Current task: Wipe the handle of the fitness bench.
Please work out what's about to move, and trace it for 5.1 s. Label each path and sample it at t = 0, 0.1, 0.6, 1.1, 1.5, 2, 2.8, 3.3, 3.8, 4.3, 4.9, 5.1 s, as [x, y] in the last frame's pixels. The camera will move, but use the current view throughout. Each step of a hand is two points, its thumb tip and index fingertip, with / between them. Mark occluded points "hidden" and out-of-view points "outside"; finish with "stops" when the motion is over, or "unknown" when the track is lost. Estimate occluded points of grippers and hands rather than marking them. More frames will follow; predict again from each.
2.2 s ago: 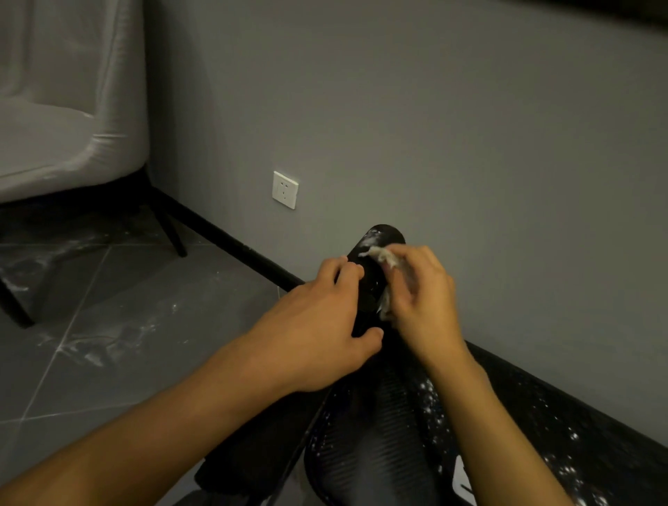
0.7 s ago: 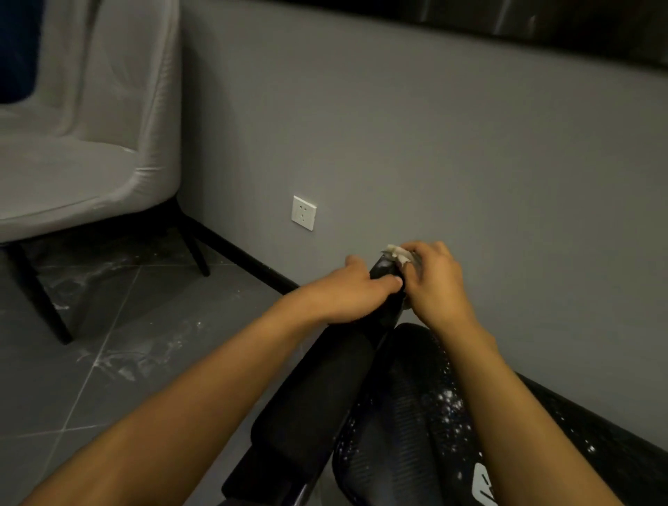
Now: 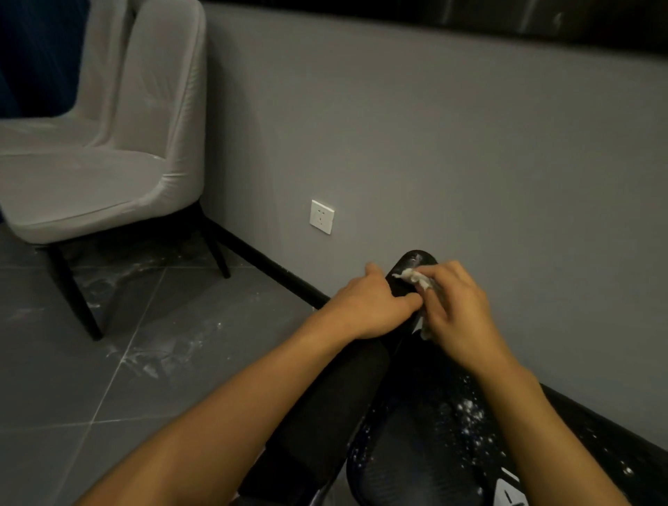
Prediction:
crumpled white wipe: [420, 284] [426, 285] [435, 281] [437, 272] [436, 282] [429, 284] [423, 272] [420, 282] [422, 286] [433, 308] [432, 282] [441, 261]
left hand: [418, 299]/[385, 281] [417, 301]/[389, 282] [418, 292]/[400, 276] [414, 294]/[405, 280] [416, 291]/[410, 287] [431, 337]/[426, 302] [422, 334]/[419, 312] [424, 329]/[425, 297] [419, 336]/[425, 305] [418, 341]/[424, 307] [415, 336]/[423, 290] [412, 334]/[422, 325]
right hand: [423, 283]/[410, 271] [426, 286]/[414, 272] [427, 272]/[426, 269] [434, 255]/[429, 254] [434, 270]/[428, 265] [420, 274]/[416, 273] [417, 270]/[405, 267] [401, 272]/[393, 271] [410, 280]/[399, 275] [419, 286]/[411, 276] [414, 268]/[408, 265] [433, 241]/[431, 237]

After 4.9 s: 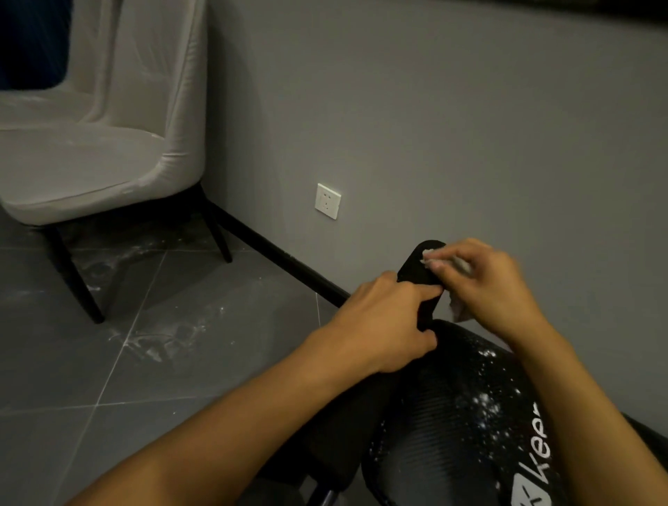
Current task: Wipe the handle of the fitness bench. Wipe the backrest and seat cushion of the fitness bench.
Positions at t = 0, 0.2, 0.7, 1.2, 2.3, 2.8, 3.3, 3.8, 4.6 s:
crumpled white wipe: [453, 273] [461, 251] [454, 267] [447, 302] [397, 453] outside [403, 468] [444, 459] [464, 499]
left hand: [435, 329]/[443, 282] [432, 328]/[441, 317] [442, 345]/[449, 301] [441, 354]/[450, 325] [389, 462]/[431, 380] [370, 392]/[394, 371] [362, 407]/[389, 370] [361, 401]/[384, 366] outside/[414, 418]
right hand: [434, 258]/[427, 255] [454, 230]/[451, 225] [451, 263]/[446, 248] [432, 293]/[417, 281] [383, 456]/[373, 451] [373, 492]/[357, 479] [393, 452]/[381, 431] [433, 460]/[429, 441] [445, 492]/[437, 473]

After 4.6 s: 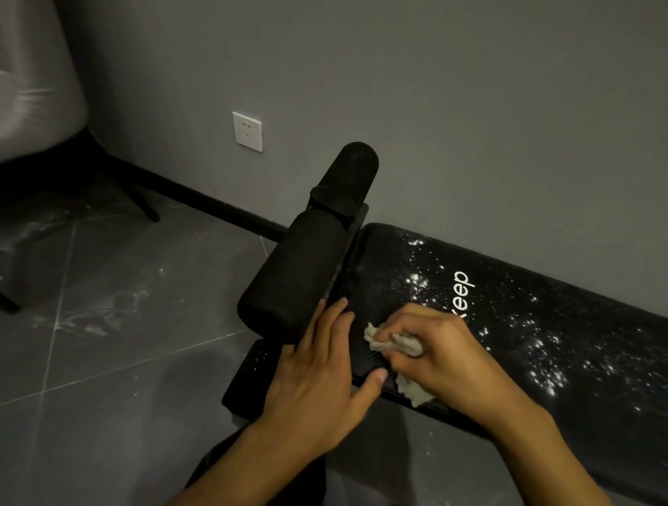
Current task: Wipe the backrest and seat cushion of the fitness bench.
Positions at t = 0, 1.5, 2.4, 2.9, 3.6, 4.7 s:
crumpled white wipe: [401, 353] [378, 253] [385, 249] [398, 347] [388, 343] [406, 320]
left hand: [382, 370]/[355, 305] [388, 366]/[355, 313] [390, 363]/[356, 316] [389, 367]/[355, 312] [359, 329]/[354, 321] [387, 313]/[385, 279]
right hand: [386, 353]/[378, 340] [380, 247]/[377, 241] [384, 234]/[381, 229] [388, 343]/[380, 328] [381, 334]/[374, 323] [401, 321]/[400, 307]

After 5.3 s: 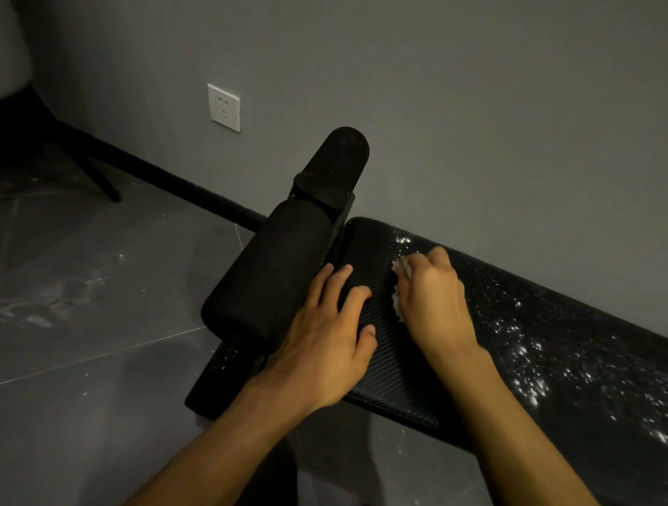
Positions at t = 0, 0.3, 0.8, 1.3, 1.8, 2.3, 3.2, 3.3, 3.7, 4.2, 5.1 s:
crumpled white wipe: [398, 286] [389, 299] [400, 261] [396, 246] [385, 250] [390, 275] [438, 350] [424, 352] [428, 314] [427, 289] [414, 300]
left hand: [376, 320]/[374, 279] [377, 320]/[376, 282] [379, 320]/[377, 280] [379, 319]/[378, 279] [376, 322]/[378, 280] [368, 324]/[371, 290] [363, 324]/[367, 288] [363, 324]/[367, 288] [364, 326]/[367, 292] stops
right hand: [399, 270]/[403, 265] [387, 285]/[387, 277] [404, 254]/[402, 242] [401, 238]/[400, 230] [383, 239]/[387, 236] [390, 275]/[396, 268] [437, 330]/[441, 318] [423, 349]/[422, 329] [429, 306]/[438, 296] [432, 280]/[438, 275] [412, 284]/[416, 272]

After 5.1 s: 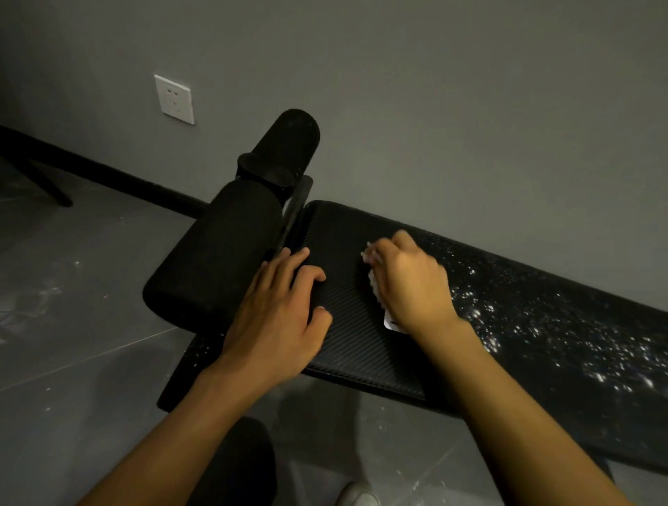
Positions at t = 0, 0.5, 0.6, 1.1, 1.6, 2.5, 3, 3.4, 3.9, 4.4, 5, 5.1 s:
crumpled white wipe: [374, 275] [383, 321] [394, 319] [376, 318] [398, 342] [421, 309] [416, 283] [411, 266] [406, 230] [398, 272] [418, 362] [427, 366]
left hand: [323, 305]/[325, 273] [325, 301]/[325, 265] [325, 302]/[324, 267] [324, 304]/[323, 268] [322, 307]/[322, 274] [397, 331]/[401, 306] [396, 332]/[399, 306] [397, 331]/[398, 306] [395, 331]/[395, 308] [394, 330]/[392, 309] [382, 327]/[388, 310] [382, 328]/[387, 310]
right hand: [370, 260]/[374, 248] [380, 314]/[378, 299] [392, 304]/[395, 291] [373, 317]/[377, 301] [400, 335]/[401, 322] [421, 297]/[426, 289] [414, 273]/[415, 270] [408, 256]/[413, 257] [405, 229]/[409, 226] [395, 263]/[398, 259] [412, 352]/[405, 335] [420, 361]/[414, 342]

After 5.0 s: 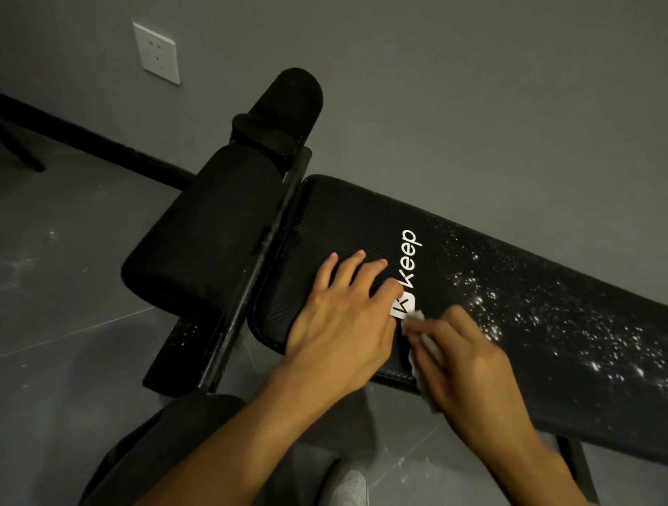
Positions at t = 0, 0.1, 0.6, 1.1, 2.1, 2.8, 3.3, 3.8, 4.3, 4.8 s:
crumpled white wipe: [422, 349] [430, 354] [457, 368] [454, 323] [441, 272] [436, 257] [414, 227] [415, 236] [459, 351] [501, 379]
left hand: [385, 313]/[390, 295] [384, 314]/[389, 294] [393, 315]/[390, 296] [394, 316]/[391, 298] [394, 316]/[392, 298] [395, 313]/[395, 294] [397, 313]/[396, 294] [395, 313]/[396, 293] [399, 323]/[396, 298] [452, 339]/[453, 316]
right hand: [416, 340]/[408, 322] [424, 349]/[417, 329] [451, 363]/[445, 343] [452, 311]/[453, 299] [441, 262]/[441, 248] [435, 242]/[430, 234] [410, 218]/[412, 208] [412, 230]/[412, 222] [457, 339]/[451, 321] [497, 375]/[485, 355]

